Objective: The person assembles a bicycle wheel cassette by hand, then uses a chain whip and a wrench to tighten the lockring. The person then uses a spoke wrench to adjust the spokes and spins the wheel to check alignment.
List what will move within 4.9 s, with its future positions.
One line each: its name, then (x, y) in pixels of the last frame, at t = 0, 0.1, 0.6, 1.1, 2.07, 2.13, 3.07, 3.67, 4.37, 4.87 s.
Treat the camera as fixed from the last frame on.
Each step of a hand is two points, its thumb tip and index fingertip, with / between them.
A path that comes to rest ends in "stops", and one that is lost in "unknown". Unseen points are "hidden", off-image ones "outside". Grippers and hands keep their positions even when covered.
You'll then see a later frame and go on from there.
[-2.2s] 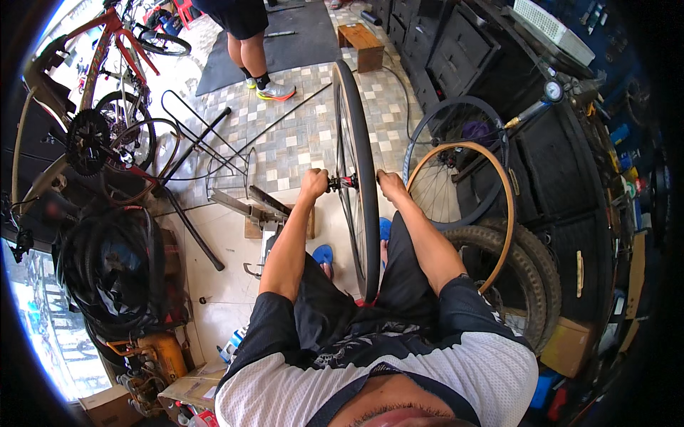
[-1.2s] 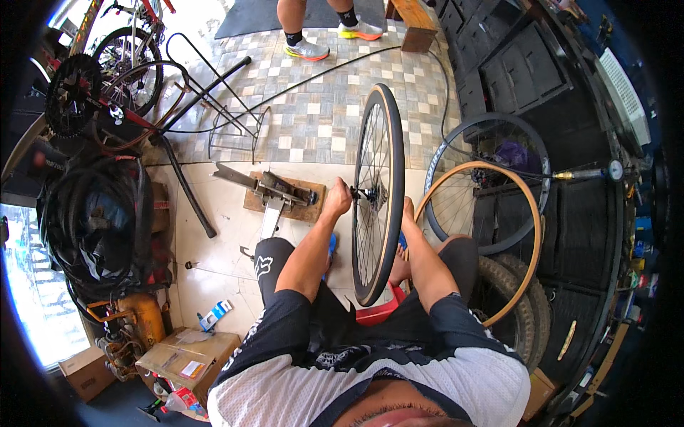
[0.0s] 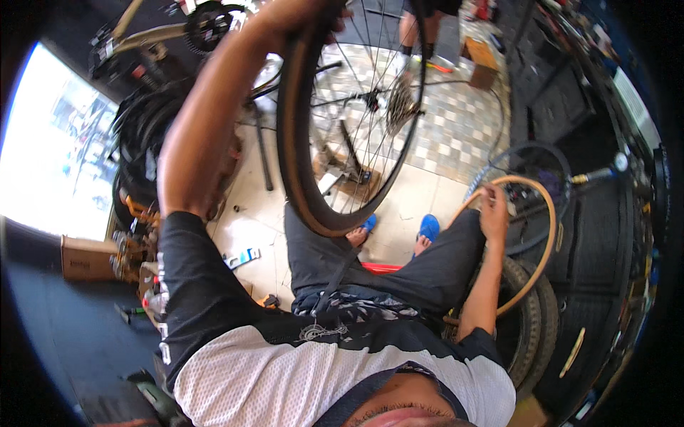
tan-wall bicycle wheel with cassette: (363, 101) (312, 75) (151, 196) (151, 258) (165, 251) (171, 247) (309, 159) (406, 110) (432, 118) (504, 27)
blue tire inflator with gauge: (602, 173) (602, 173) (602, 173) (602, 173) (602, 173) (602, 173) (602, 173) (602, 173) (602, 173) (600, 154)
left hand: outside/(337, 7) outside (46, 162)/(57, 151) (140, 233)/(139, 232) (167, 260)/(158, 263) (169, 253)/(160, 255) unknown
right hand: (480, 190)/(483, 185) (483, 192)/(484, 187) (457, 173)/(459, 170) (440, 182)/(445, 181) (424, 201)/(430, 198) (428, 202)/(434, 198) (448, 206)/(449, 204) (488, 233)/(486, 230) (569, 202)/(579, 203) (578, 142)/(580, 147)

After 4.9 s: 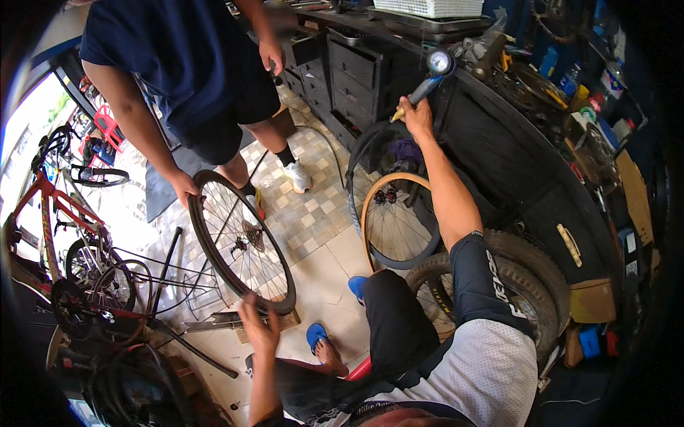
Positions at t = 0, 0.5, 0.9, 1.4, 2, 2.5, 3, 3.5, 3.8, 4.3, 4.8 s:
black tireless wheel with red hub: (393, 195) (393, 195) (393, 195) (393, 195) (393, 195) (393, 195) (394, 195) (393, 195) (392, 195) (385, 195) (430, 155)
blue tire inflator with gauge: (426, 85) (382, 49) (375, 67) (368, 50) (350, 50) (358, 50) (353, 61) stops
left hand: (266, 309)/(252, 293) (301, 344)/(297, 337) (305, 347)/(301, 342) (304, 350)/(300, 345) (306, 352)/(301, 346) (302, 350)/(297, 345) (302, 350)/(299, 344) (304, 363)/(300, 358) (302, 366)/(299, 360) (295, 367)/(290, 360) (230, 340)/(227, 336)
right hand: (399, 98)/(405, 97) (364, 68)/(376, 66) (358, 87)/(369, 85) (356, 72)/(362, 72) (343, 73)/(348, 78) (344, 75)/(354, 77) (419, 131)/(427, 127) (441, 174)/(452, 176) (433, 176)/(446, 174) (412, 169)/(416, 169) (470, 152)/(467, 147)

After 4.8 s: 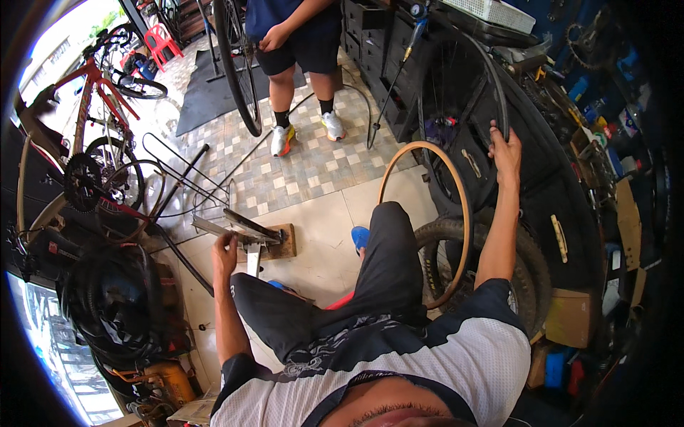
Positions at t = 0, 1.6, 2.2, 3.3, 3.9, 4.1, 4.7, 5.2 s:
black tireless wheel with red hub: (457, 123) (437, 131) (456, 142) (232, 250) (262, 195) (248, 202) (224, 235) (221, 250)
metal truing stand on wooden base: (256, 241) (288, 240) (292, 238) (288, 239) (288, 239) (288, 239) (295, 229) (298, 240)
left hand: (232, 238)/(230, 235) (281, 185)/(287, 192) (303, 259)/(286, 259) (276, 240)/(267, 233) (273, 211)/(269, 213) (258, 215)/(261, 216) (243, 224)/(250, 229) (245, 228)/(249, 232)
right hand: (490, 126)/(488, 124) (600, 211)/(598, 193) (624, 272)/(617, 267) (433, 260)/(425, 223) (246, 270)/(250, 231) (225, 287)/(227, 246) (315, 211)/(317, 206) (316, 223)/(319, 220)

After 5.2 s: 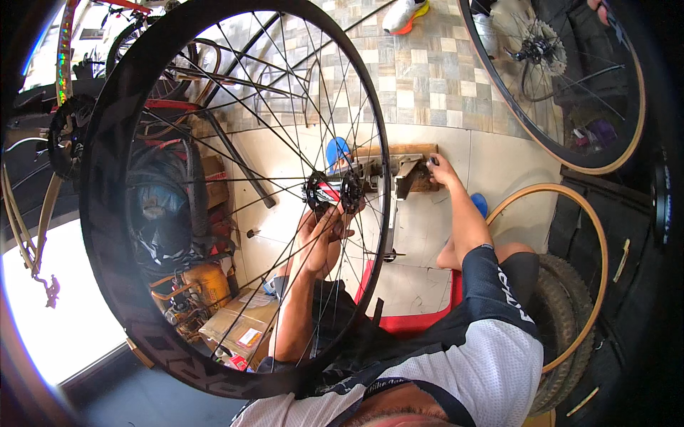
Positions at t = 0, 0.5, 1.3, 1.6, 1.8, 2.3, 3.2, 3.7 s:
black tireless wheel with red hub: (289, 192) (286, 199) (298, 199) (304, 198) (297, 201) (302, 197) (298, 192) (301, 189)
left hand: (333, 210)/(338, 211) (337, 212)/(344, 216) (345, 207)/(352, 215) (351, 210)/(355, 214) (345, 209)/(352, 214) stops
right hand: (424, 160)/(427, 154) (426, 156)/(431, 168) (433, 155)/(432, 157) (429, 155)/(432, 158) (425, 161)/(428, 161) stops

